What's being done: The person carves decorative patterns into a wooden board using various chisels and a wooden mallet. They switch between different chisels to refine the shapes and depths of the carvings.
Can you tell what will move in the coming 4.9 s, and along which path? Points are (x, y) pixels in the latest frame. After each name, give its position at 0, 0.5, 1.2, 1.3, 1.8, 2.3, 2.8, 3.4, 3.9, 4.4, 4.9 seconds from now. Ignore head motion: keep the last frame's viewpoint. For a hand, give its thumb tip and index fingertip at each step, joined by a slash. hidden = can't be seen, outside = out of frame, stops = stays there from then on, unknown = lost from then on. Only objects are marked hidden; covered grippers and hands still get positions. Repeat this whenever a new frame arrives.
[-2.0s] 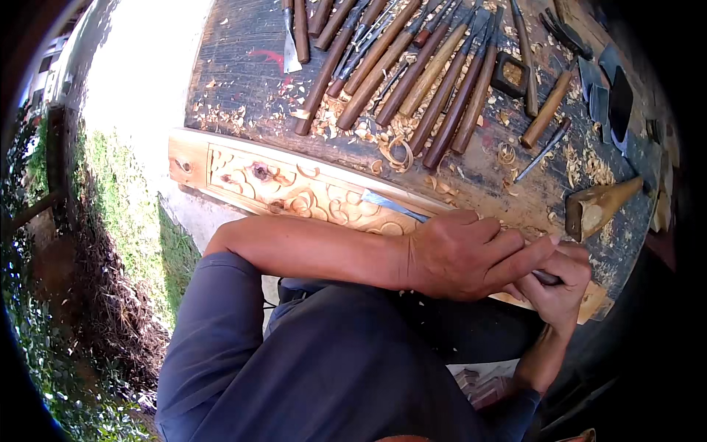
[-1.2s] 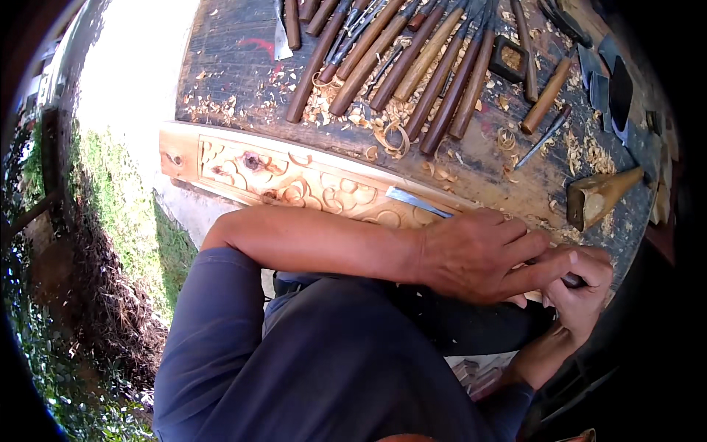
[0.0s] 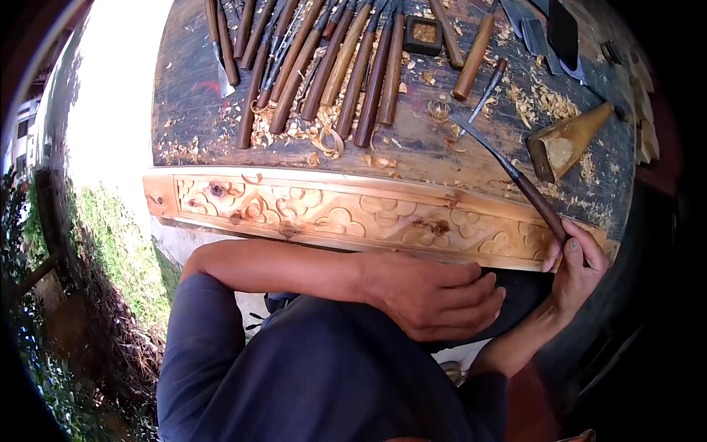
long flat chisel with dark wooden handle: (519, 180) (509, 199) (489, 247) (494, 247) (503, 248) (488, 242) (493, 248) (487, 243) (480, 240) (473, 239) (478, 236)
left hand: (462, 319)/(489, 304) (473, 312)/(500, 299) (490, 270)/(519, 251) (494, 270)/(522, 251) (499, 273)/(525, 254) (497, 267)/(519, 248) (504, 283)/(517, 259) (506, 287)/(516, 256) (505, 298)/(513, 260) (506, 293)/(515, 252) (482, 292)/(508, 250)
right hand: (570, 239)/(566, 215) (566, 258)/(560, 230) (520, 291)/(529, 273) (524, 292)/(532, 273) (527, 297)/(539, 277) (523, 285)/(531, 268) (523, 292)/(530, 275) (522, 283)/(527, 266) (520, 283)/(524, 267) (518, 276)/(522, 262) (516, 275)/(519, 260)

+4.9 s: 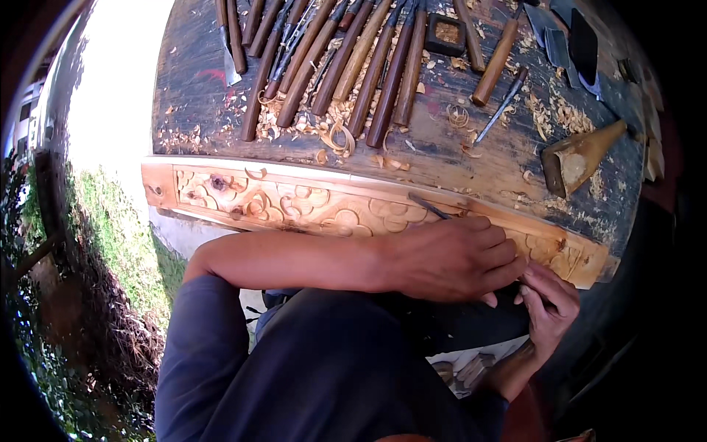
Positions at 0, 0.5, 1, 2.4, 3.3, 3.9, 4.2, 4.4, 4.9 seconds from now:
long flat chisel with dark wooden handle: (485, 245) (479, 248) (464, 240) (460, 245) (455, 244) (453, 238) (457, 239) (440, 235) (434, 233)
left hand: (485, 302)/(514, 262) (483, 311)/(515, 268) (480, 306)/(513, 262) (473, 322)/(503, 271) (472, 327)/(497, 276) (476, 316)/(500, 260) (481, 319)/(505, 265) (475, 314)/(494, 258) (469, 315)/(486, 266)
right hand: (519, 287)/(523, 272) (514, 294)/(519, 279) (505, 284)/(508, 269) (498, 293)/(504, 281) (493, 293)/(499, 281) (493, 280)/(498, 271) (497, 288)/(503, 275) (490, 281)/(495, 268) (480, 287)/(485, 274)

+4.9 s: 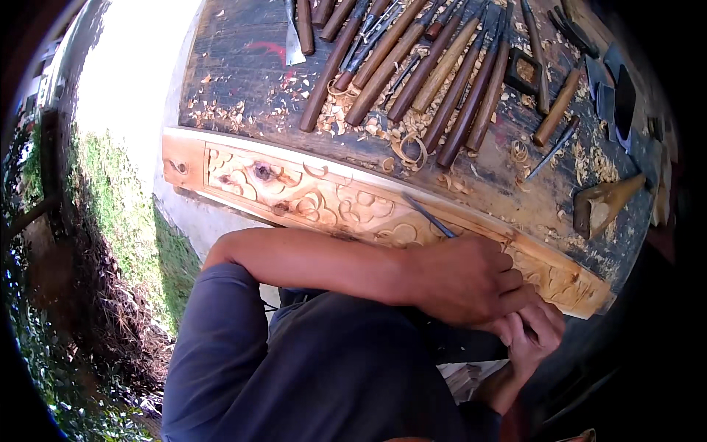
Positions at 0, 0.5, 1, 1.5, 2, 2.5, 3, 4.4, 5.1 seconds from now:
long flat chisel with dark wooden handle: (472, 253) (460, 253) (501, 239) (631, 265) (633, 268) (624, 323) (583, 343) (494, 314) (456, 246)
left hand: (497, 334)/(517, 291) (486, 331)/(509, 289) (478, 345)/(505, 327) (467, 343)/(491, 308) (400, 261)/(415, 214) (381, 257)/(384, 227) (399, 268)/(411, 235) (374, 262)/(448, 198) (364, 272)/(416, 197)
right hand: (503, 307)/(512, 297) (496, 305)/(503, 295) (532, 298)/(544, 284) (592, 318)/(602, 288) (601, 314)/(608, 286) (587, 340)/(599, 311) (553, 362)/(560, 342) (471, 298)/(514, 295) (401, 251)/(425, 247)

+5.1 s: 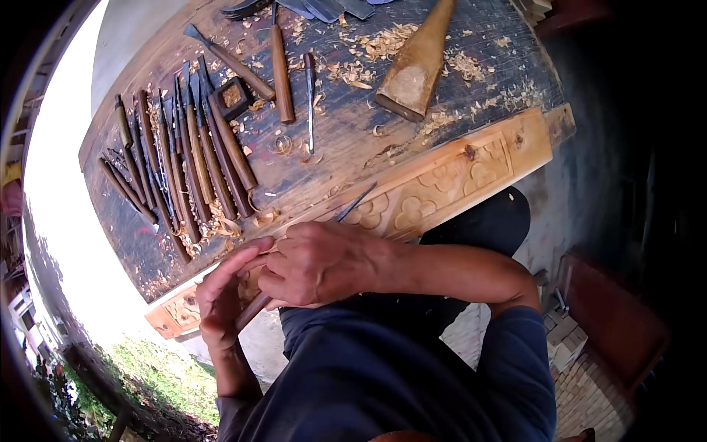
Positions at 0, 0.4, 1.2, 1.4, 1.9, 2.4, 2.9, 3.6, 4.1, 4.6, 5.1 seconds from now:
long flat chisel with dark wooden handle: (306, 253) (307, 248) (335, 230) (350, 226) (357, 230) (359, 232) (360, 232) (368, 226) (368, 223) (360, 214) (463, 163)
left hand: (194, 330)/(258, 247) (190, 327)/(257, 244) (203, 297)/(283, 228) (231, 295)/(299, 225) (264, 339)/(310, 240) (300, 354)/(322, 248) (305, 350)/(323, 249) (315, 326)/(329, 239) (320, 325)/(328, 231) (286, 277)/(304, 212) (357, 265)/(312, 215)
right hand: (278, 287)/(285, 273) (276, 292)/(291, 269) (298, 288)/(311, 250) (308, 292)/(327, 248) (315, 296)/(332, 253) (326, 294)/(332, 256) (325, 295)/(334, 257) (327, 290)/(345, 249) (325, 285)/(345, 243) (317, 271)/(332, 234) (416, 151)/(444, 133)

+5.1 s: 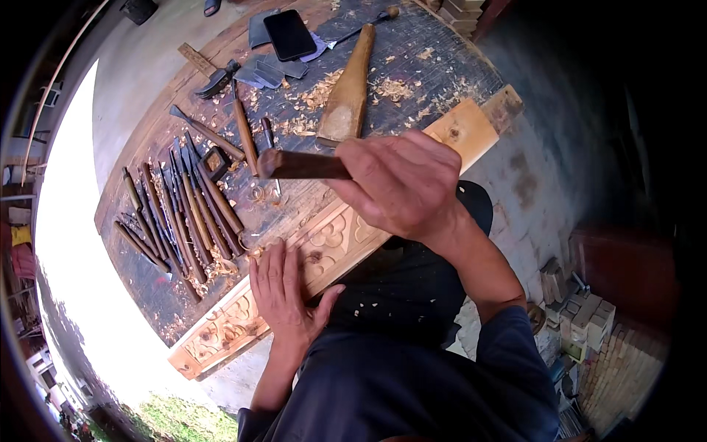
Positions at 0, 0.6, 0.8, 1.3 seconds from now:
long flat chisel with dark wooden handle: (370, 169) (448, 177) (419, 223) (467, 185)
left hand: (339, 283)/(290, 245) (318, 304)/(272, 276) (417, 276)/(418, 252) (466, 198)/(475, 168)
right hand: (334, 172)/(342, 151) (491, 167)/(487, 156) (466, 215)/(461, 201) (515, 185)/(509, 165)

